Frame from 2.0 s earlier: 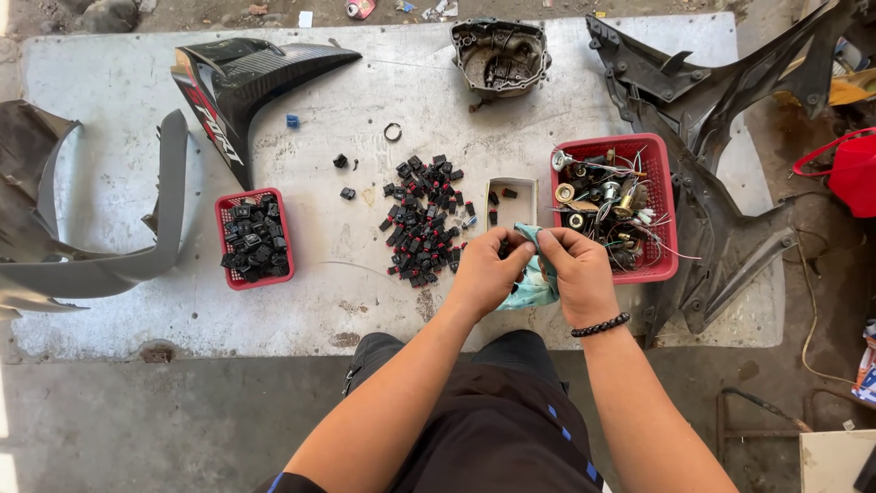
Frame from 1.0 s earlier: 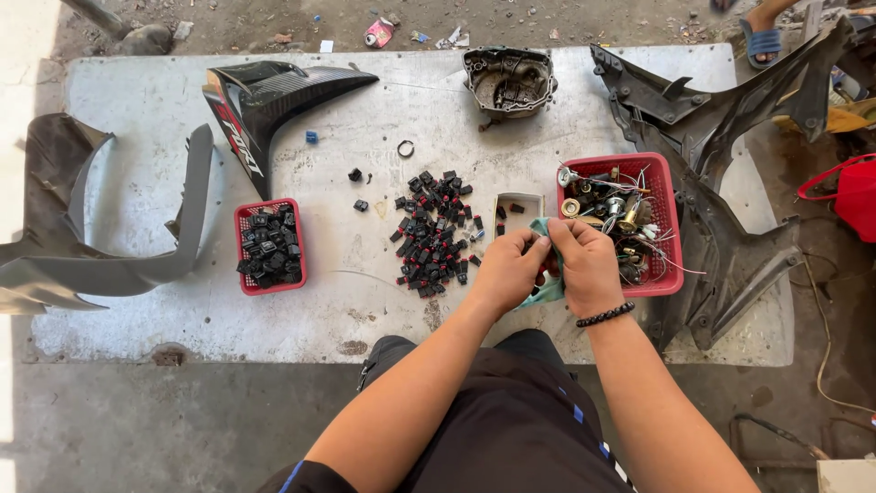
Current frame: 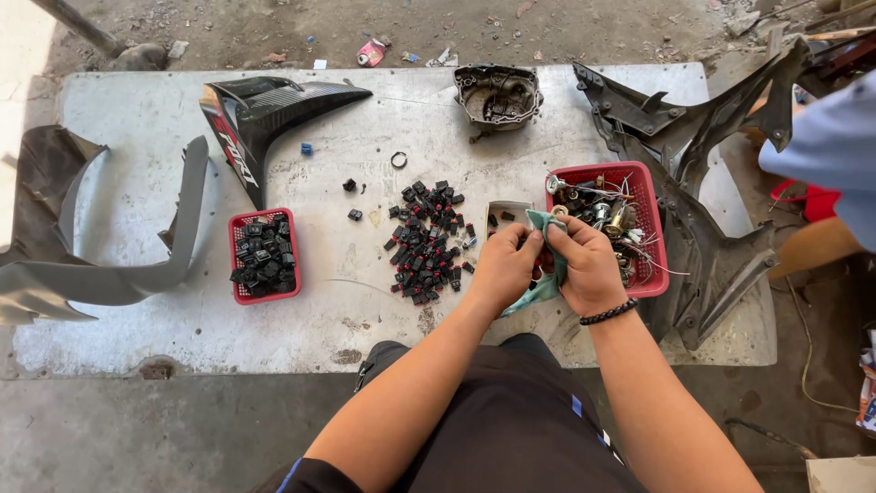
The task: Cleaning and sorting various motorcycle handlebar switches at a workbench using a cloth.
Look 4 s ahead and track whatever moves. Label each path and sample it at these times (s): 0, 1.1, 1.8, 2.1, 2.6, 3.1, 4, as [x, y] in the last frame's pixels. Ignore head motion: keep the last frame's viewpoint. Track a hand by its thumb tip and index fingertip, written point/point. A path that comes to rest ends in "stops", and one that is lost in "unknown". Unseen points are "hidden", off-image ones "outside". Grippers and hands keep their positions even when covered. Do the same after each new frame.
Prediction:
black switch with red button: hidden [548, 223] [534, 219] [538, 219] [540, 231] [534, 229] [534, 234]
left hand: [537, 235]/[546, 251] [536, 231]/[545, 245] [528, 227]/[532, 244] [531, 228]/[535, 241] [540, 243]/[540, 258] [531, 239]/[532, 252] [533, 247]/[531, 261]
right hand: [553, 219]/[547, 225] [571, 212]/[565, 217] [557, 229]/[554, 222] [551, 227]/[551, 224] [555, 231]/[548, 235] [555, 236]/[546, 238] [546, 236]/[541, 242]

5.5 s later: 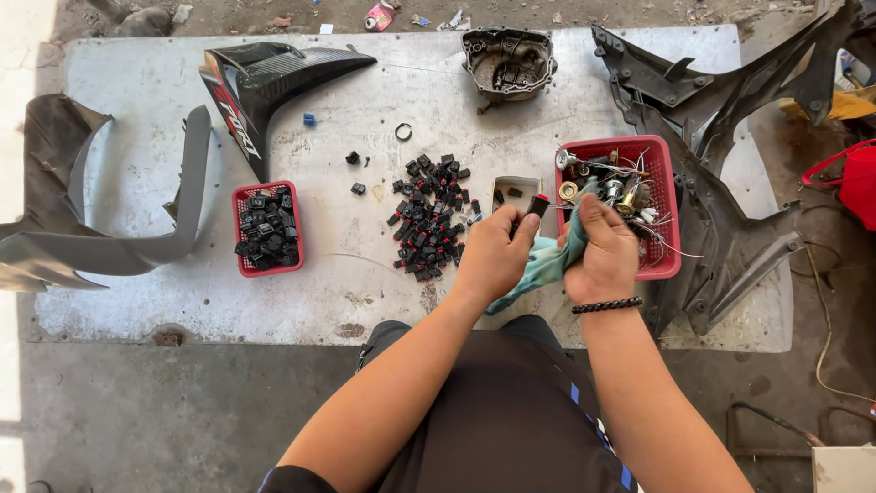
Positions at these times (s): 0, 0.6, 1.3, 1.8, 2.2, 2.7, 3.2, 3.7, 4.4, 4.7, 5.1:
teal cleaning cloth: [546, 262] [547, 271] [548, 256] [555, 251] [552, 244] [559, 247] [561, 243] [566, 235] [557, 248] [547, 257] [554, 252]
handful of black and red switches: hidden [525, 268] [514, 254] [516, 241] [517, 246] [516, 249] [518, 248] [517, 246] [523, 258] stops
left hand: [530, 219]/[530, 238] [537, 223]/[539, 244] [521, 213]/[528, 232] [527, 205]/[531, 226] [527, 208]/[529, 230] [529, 205]/[532, 227] [529, 207]/[533, 227] [520, 203]/[530, 220] [534, 208]/[543, 234] [525, 203]/[537, 228] [527, 204]/[539, 229]
right hand: [594, 195]/[585, 205] [540, 218]/[545, 199] [553, 211]/[547, 203] [577, 196]/[569, 188] [562, 207]/[555, 205] [571, 203]/[561, 200] [568, 194]/[559, 188] [577, 187]/[566, 186] [586, 186]/[578, 197] [535, 211]/[535, 197] [553, 208]/[551, 191]

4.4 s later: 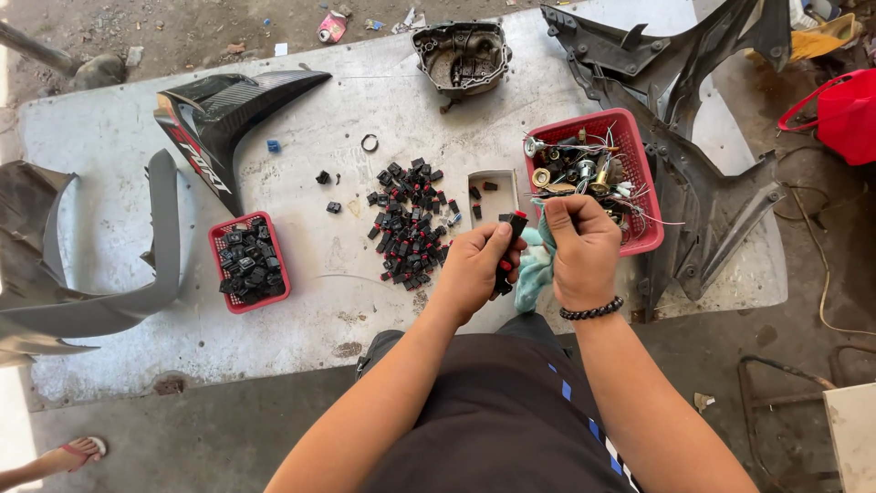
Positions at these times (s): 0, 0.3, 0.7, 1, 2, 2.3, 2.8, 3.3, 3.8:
teal cleaning cloth: [534, 263] [524, 276] [531, 268] [527, 279] [543, 253] [533, 252] [546, 242] [533, 246] [538, 252]
handful of black and red switches: [502, 275] [501, 268] [502, 268] [514, 273] [506, 286] [514, 287] stops
left hand: [506, 224]/[520, 248] [496, 222]/[512, 245] [499, 220]/[515, 243] [515, 224]/[527, 251] [508, 225]/[528, 261] [509, 221]/[530, 267] [517, 229]/[534, 263] [512, 227]/[526, 262] [521, 236]/[534, 263]
right hand: [554, 198]/[548, 209] [505, 231]/[503, 217] [524, 225]/[519, 207] [527, 214]/[517, 221] [545, 205]/[532, 226] [524, 221]/[519, 214] [572, 202]/[533, 212] [530, 216]/[518, 216] [538, 215]/[522, 218]

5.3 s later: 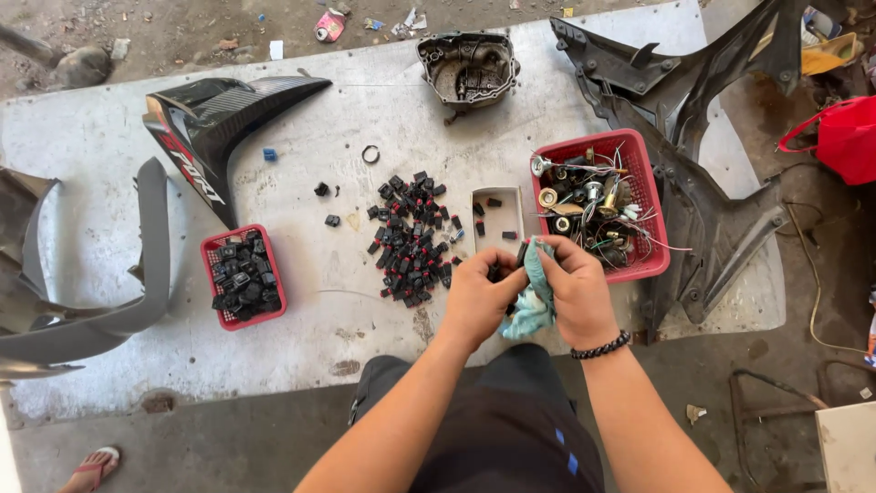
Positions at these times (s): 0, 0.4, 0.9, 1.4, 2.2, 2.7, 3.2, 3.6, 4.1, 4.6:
teal cleaning cloth: [531, 299] [508, 290] [492, 305] [503, 295] [541, 333] [544, 332] [546, 324] [554, 330] [547, 332] [549, 314]
black switch with red button: [523, 251] [502, 239] [492, 237] [499, 218] stops
black switch with red button: hidden hidden hidden hidden [521, 304] [525, 310] [532, 306] [543, 297] hidden hidden
handful of black and red switches: [495, 275] [480, 258] [480, 275] [489, 283] [504, 324] [508, 324] [513, 319] [533, 339] stops
left hand: [530, 271]/[521, 273] [503, 253]/[498, 257] [479, 254]/[484, 258] [487, 249]/[498, 257] [530, 313]/[523, 302] [540, 318]/[530, 305] [548, 318]/[539, 297] [540, 296]/[553, 314] [533, 295]/[545, 322] [536, 290]/[540, 326]
right hand: [536, 249]/[529, 248] [514, 248]/[510, 247] [504, 245]/[499, 248] [515, 253]/[504, 255] [537, 292]/[532, 291] [545, 281]/[541, 296] [554, 272]/[550, 284] [556, 282]/[545, 292] [549, 278]/[538, 297] [573, 266]/[539, 289]

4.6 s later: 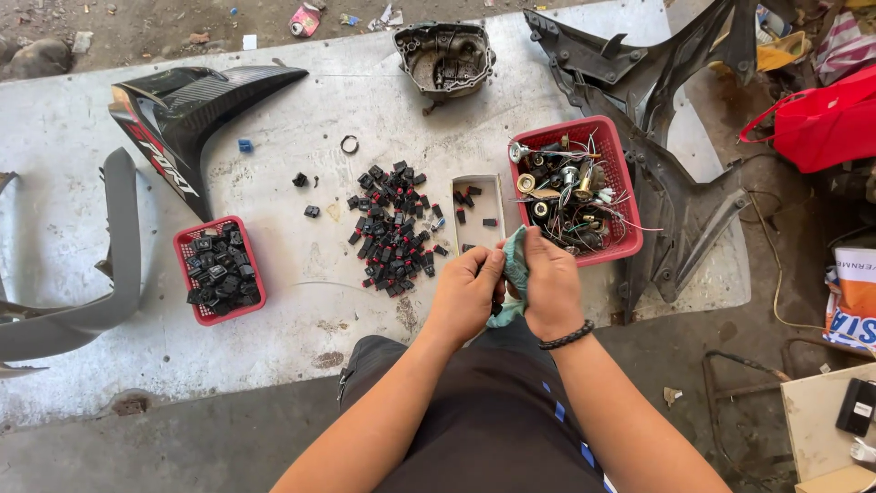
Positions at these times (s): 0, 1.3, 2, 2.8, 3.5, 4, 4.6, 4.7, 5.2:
teal cleaning cloth: [513, 274] [518, 292] [525, 271] [530, 283] [525, 278] [523, 286] [521, 293] [520, 293] [514, 292]
left hand: [500, 251]/[505, 284] [499, 252]/[511, 294] [509, 258]/[518, 293] [512, 258]/[518, 293] [513, 262]/[521, 292] [510, 262]/[511, 290] [502, 262]/[505, 284] [498, 261]/[503, 283] [492, 255]/[495, 278]
right hand: [533, 227]/[503, 251] [509, 250]/[497, 253] [541, 231]/[508, 253] [530, 244]/[517, 239] [528, 241]/[508, 258] [526, 253]/[515, 254] [517, 253]/[511, 252] [507, 262]/[507, 251] [508, 255]/[500, 249]

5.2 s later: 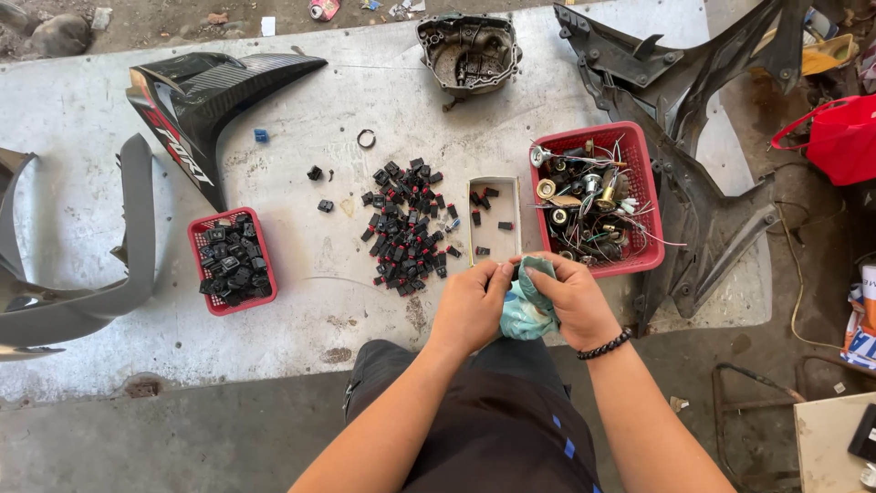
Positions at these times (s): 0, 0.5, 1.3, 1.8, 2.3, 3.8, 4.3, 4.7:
teal cleaning cloth: [528, 304] [501, 285] [500, 292] [530, 292] [545, 305] [552, 330] stops
black switch with red button: hidden [497, 242] [498, 213] stops
black switch with red button: hidden hidden hidden hidden [522, 263] [529, 297] [527, 301] [536, 306]
handful of black and red switches: hidden hidden [490, 281] [503, 306] [503, 311] [508, 314] [507, 321] [510, 327]
left hand: [508, 266]/[509, 289] [469, 260]/[482, 265] [488, 253]/[491, 243] [512, 270]/[512, 246] [528, 278]/[531, 260] [531, 307]/[545, 304] [539, 316]/[548, 307] [538, 322]/[550, 317]
right hand: [524, 265]/[516, 258] [509, 248]/[507, 248] [499, 254]/[496, 246] [515, 279]/[509, 266] [548, 274]/[539, 269] [544, 277]/[535, 309] [544, 281]/[533, 301] [548, 290]/[533, 304]

